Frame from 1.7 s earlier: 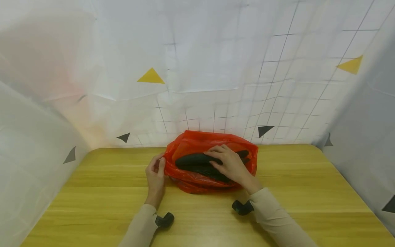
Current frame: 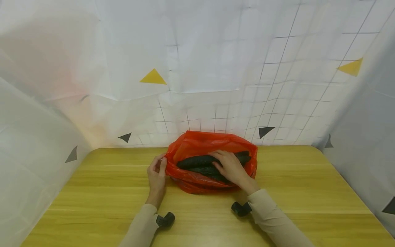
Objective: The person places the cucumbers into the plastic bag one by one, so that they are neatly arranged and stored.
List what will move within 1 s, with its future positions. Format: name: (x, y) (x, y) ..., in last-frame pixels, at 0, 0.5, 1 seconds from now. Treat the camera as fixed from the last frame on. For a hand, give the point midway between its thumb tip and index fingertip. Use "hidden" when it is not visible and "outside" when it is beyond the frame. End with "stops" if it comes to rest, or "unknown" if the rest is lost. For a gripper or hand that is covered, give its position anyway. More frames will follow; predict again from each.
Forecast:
right hand: (214, 158) (215, 158) (224, 152)

